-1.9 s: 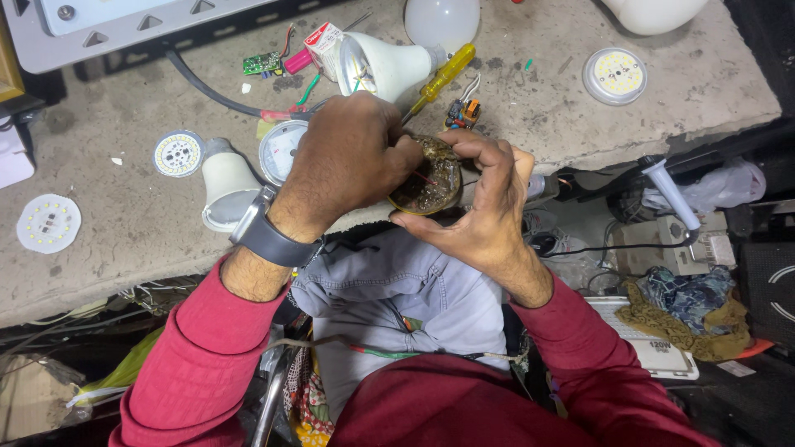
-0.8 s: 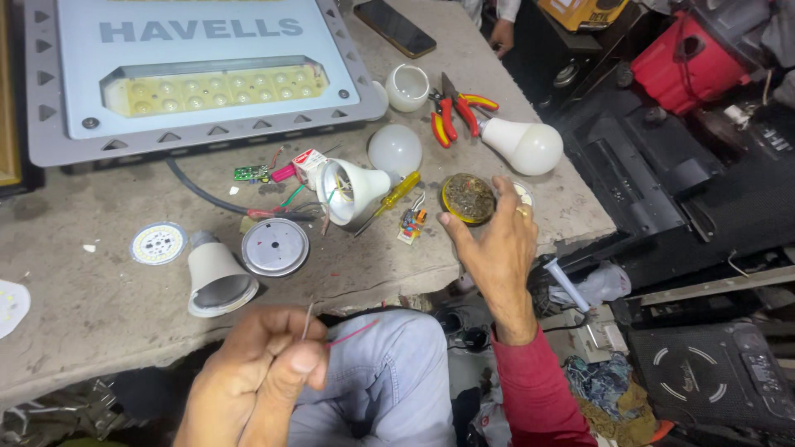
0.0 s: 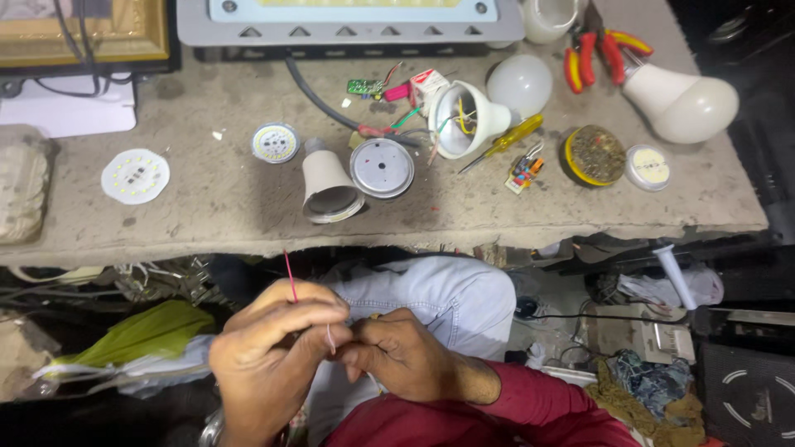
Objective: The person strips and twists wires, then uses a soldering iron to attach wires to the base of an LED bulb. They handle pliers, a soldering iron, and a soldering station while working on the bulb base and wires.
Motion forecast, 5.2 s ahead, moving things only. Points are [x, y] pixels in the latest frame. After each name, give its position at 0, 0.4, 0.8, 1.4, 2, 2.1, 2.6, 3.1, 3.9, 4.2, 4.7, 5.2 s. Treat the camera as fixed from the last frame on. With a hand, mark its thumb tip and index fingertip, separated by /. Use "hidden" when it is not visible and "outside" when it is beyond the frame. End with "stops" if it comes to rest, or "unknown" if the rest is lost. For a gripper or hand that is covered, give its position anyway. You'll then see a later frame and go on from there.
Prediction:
thin red wire: [291, 278] [195, 247] [242, 224] [285, 227] [468, 150] [464, 152] [454, 173] [468, 158] [477, 181] [474, 179] [464, 179] [457, 182]
thin white wire: [330, 339] hidden hidden hidden [495, 166] [484, 167] [472, 195] [493, 181] [502, 214] [497, 210] [492, 201] [478, 209]
small red and white box: [429, 88] [429, 88] [422, 82] [516, 105] [515, 191] [514, 196] [516, 199] [517, 205] [524, 212] [521, 215] [563, 145] [569, 148]
left hand: [339, 325]/[336, 312] [256, 273]/[260, 263] [292, 247]/[293, 241] [338, 264]/[340, 257] [488, 186]/[493, 190] [482, 188]/[488, 193] [470, 214]/[478, 209] [488, 201]/[492, 198] [494, 225]/[492, 225] [489, 224]/[491, 228] [487, 220]/[488, 226] [473, 225]/[472, 232]
right hand: [346, 356]/[338, 356] [439, 197]/[443, 185] [425, 90]/[448, 54] [522, 120]/[554, 76] [483, 211]/[550, 185] [487, 214]/[551, 187] [500, 228]/[535, 213] [521, 245]/[567, 239] [531, 264]/[559, 230] [499, 246]/[531, 214] [539, 169]/[576, 148] [557, 198]/[560, 187]

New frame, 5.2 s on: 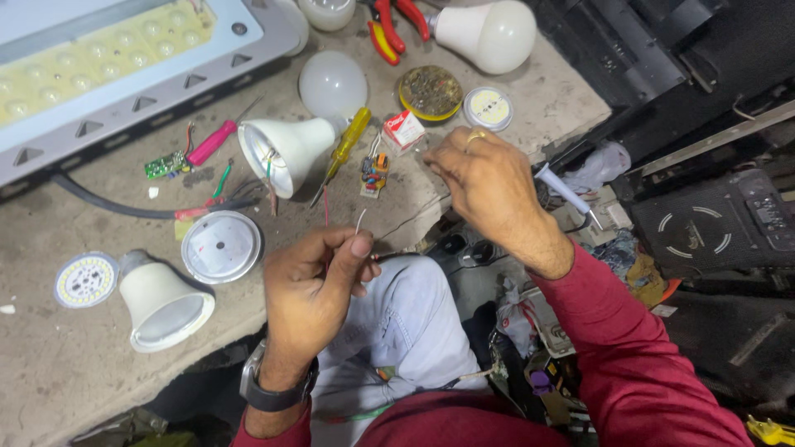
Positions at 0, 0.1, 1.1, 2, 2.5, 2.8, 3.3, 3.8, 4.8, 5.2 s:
thin red wire: [327, 206] [325, 210] [341, 204] [360, 204] outside outside [128, 421] [98, 410] outside outside
thin white wire: [360, 221] [359, 222] [377, 220] [409, 203] [275, 358] [206, 438] [214, 378] [182, 396] outside [149, 371]
empty white bulb housing: [164, 304] [164, 304] [164, 304] [164, 304] [164, 304] [164, 304] [164, 304] [164, 304] [173, 296] [178, 296]
left hand: [361, 241]/[368, 244] [360, 241]/[368, 244] [371, 243]/[381, 246] [394, 229]/[393, 220] outside [192, 430]/[167, 430] [214, 370]/[195, 356] [219, 375]/[216, 342] outside/[77, 441] [144, 411]/[122, 421]
right hand: [433, 170]/[430, 158] [432, 169]/[427, 158] [504, 179]/[514, 168] [526, 218]/[510, 221] [268, 343]/[271, 279] outside/[213, 411] [206, 414]/[211, 402] [167, 437]/[169, 427] [238, 273]/[141, 300] [209, 280]/[130, 277]

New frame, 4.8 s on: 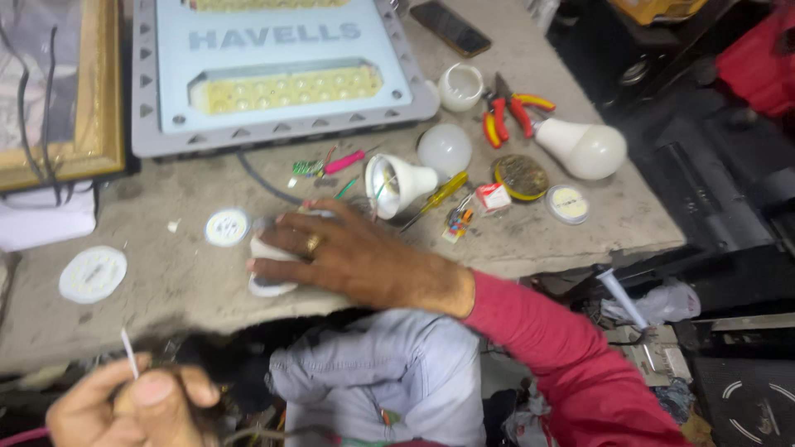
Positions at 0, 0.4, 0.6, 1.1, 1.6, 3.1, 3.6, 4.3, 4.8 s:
thin red wire: [22, 438] [49, 397] [91, 377] [215, 201] [260, 182] [258, 171] [255, 173] [252, 174] [252, 180]
thin white wire: [129, 353] [251, 304] [268, 288] [177, 374] [196, 346] [197, 335] [198, 334] [201, 338] [206, 333]
empty white bulb housing: [271, 263] [277, 263] [308, 214] [315, 229] stops
left hand: [137, 363]/[143, 354] [236, 332]/[219, 333] [257, 318]/[232, 313] [289, 252]/[278, 249] [302, 249]/[293, 233] [300, 250]/[287, 231] [299, 249]/[285, 230] [298, 249]/[285, 233] [301, 244]/[288, 237]
right hand: [318, 266]/[251, 256] [298, 261]/[255, 235] [324, 244]/[295, 185] [325, 250]/[302, 198] [324, 252]/[303, 201] [327, 250]/[298, 199] [326, 249]/[298, 201] [329, 248]/[297, 201] [332, 243]/[301, 202]

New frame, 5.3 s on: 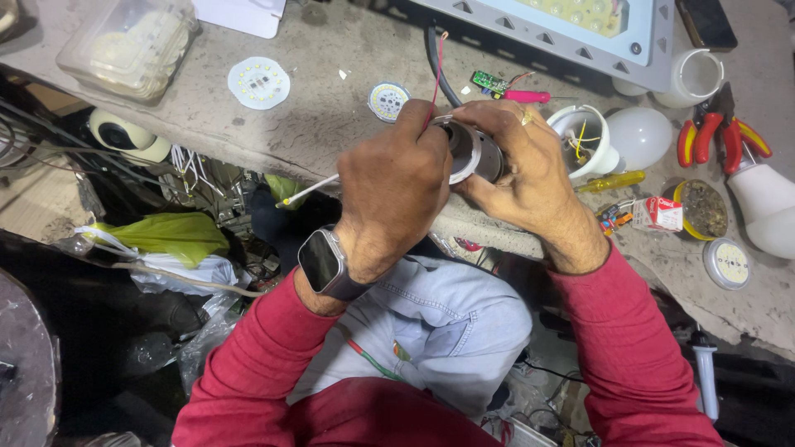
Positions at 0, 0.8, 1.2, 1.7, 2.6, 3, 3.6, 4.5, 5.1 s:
thin red wire: [439, 70] [400, 62] [400, 54] [342, 62] [330, 79] [328, 85] [329, 87] [356, 62] [418, 50]
thin white wire: [311, 189] [295, 178] [297, 181] [373, 141] [361, 138] [358, 139] [360, 140] [382, 144] [306, 175]
empty white bulb housing: [462, 150] [431, 141] [433, 145] [393, 141] [383, 137] [382, 138] [384, 139] [406, 141] [448, 132]
grey-blue soldering iron: [707, 379] [707, 379] [707, 379] [687, 368] [787, 346] [773, 344] [774, 342] [765, 343] [728, 277]
left hand: [441, 150]/[433, 147] [427, 134]/[414, 143] [428, 135]/[412, 146] [379, 143]/[382, 133] [355, 152]/[366, 136] [354, 151]/[365, 137] [356, 152]/[369, 139] [389, 148]/[399, 135] [438, 122]/[421, 130]
right hand: [459, 171]/[467, 116] [562, 304]/[574, 290] [619, 348]/[589, 341] [709, 399]/[676, 363] outside/[779, 364] [782, 356]/[764, 363] [782, 353]/[766, 362] [784, 368]/[766, 374] [649, 294]/[690, 291]

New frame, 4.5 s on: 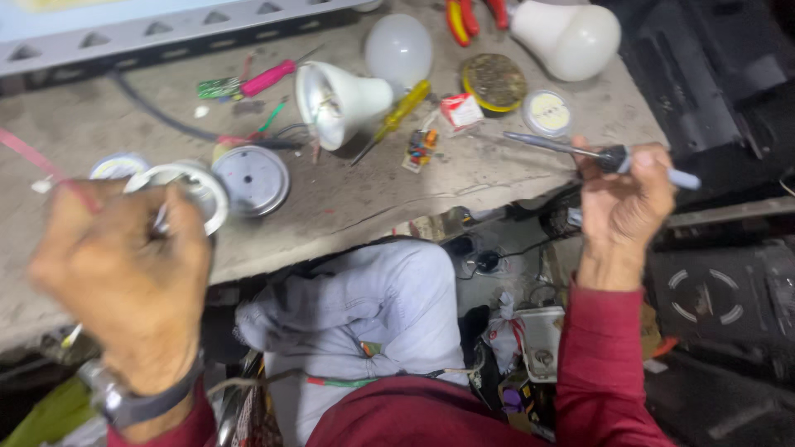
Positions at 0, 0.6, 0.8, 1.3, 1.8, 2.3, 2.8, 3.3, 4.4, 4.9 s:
thin red wire: [43, 164] [108, 106] [90, 110] [94, 112] [110, 117] [107, 116] [103, 114] [101, 112] [90, 114] [89, 122]
thin white wire: [160, 217] [105, 300] [98, 306] [103, 305] [105, 302] [103, 302] [100, 302] [98, 303] [96, 307] [95, 311]
empty white bulb housing: [186, 196] [220, 161] [212, 162] [212, 161] [214, 159] [213, 158] [212, 158] [208, 159] [203, 161] [200, 166]
grey-blue soldering iron: [614, 159] [433, 194] [293, 274] [209, 275] [190, 266] [207, 254] [212, 245] [216, 250] [224, 241] [224, 245]
left hand: [173, 215]/[171, 197] [201, 159]/[191, 177] [194, 163]/[184, 176] [191, 160]/[181, 170] [196, 155]/[182, 167] [197, 156]/[180, 164] [194, 158]/[179, 166] [193, 158]/[176, 163] [186, 161]/[171, 166] [186, 167]/[169, 171]
right hand: [647, 161]/[639, 174] [469, 206]/[484, 192] [354, 206]/[348, 177] [281, 208]/[260, 183] [268, 200]/[252, 173] [262, 198]/[248, 171] [261, 193]/[246, 170] [261, 196]/[238, 170] [239, 186]/[246, 167] [238, 193]/[243, 167]

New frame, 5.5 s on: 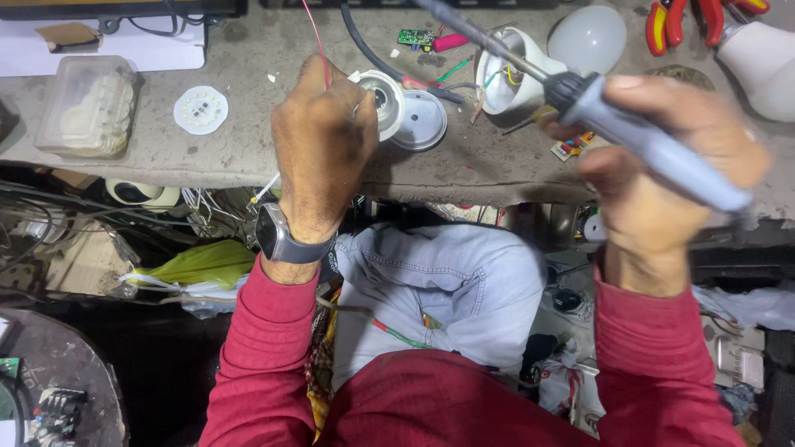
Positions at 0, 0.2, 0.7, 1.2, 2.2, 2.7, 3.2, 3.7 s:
thin red wire: [317, 40] [316, 39] [312, 41] [316, 54] [303, 43] [304, 81] [321, 91] [351, 156]
thin white wire: [267, 187] [266, 188] [265, 191] [271, 196] [317, 153] [346, 126] stops
grey-blue soldering iron: [596, 109] [481, 97] [421, 70] [421, 73] [426, 68] [445, 61] [439, 62] [420, 62]
left hand: [367, 101]/[357, 103] [369, 101]/[358, 104] [370, 104]/[363, 107] [374, 107]/[362, 114] [354, 136]/[359, 98] [351, 130]/[339, 103] [362, 147]/[316, 106] [336, 161]/[343, 160]
right hand: [584, 160]/[612, 92] [455, 137]/[471, 86] [389, 145]/[408, 59] [375, 151]/[410, 71] [381, 145]/[415, 69] [390, 138]/[428, 63] [384, 143]/[424, 67] [372, 146]/[403, 63]

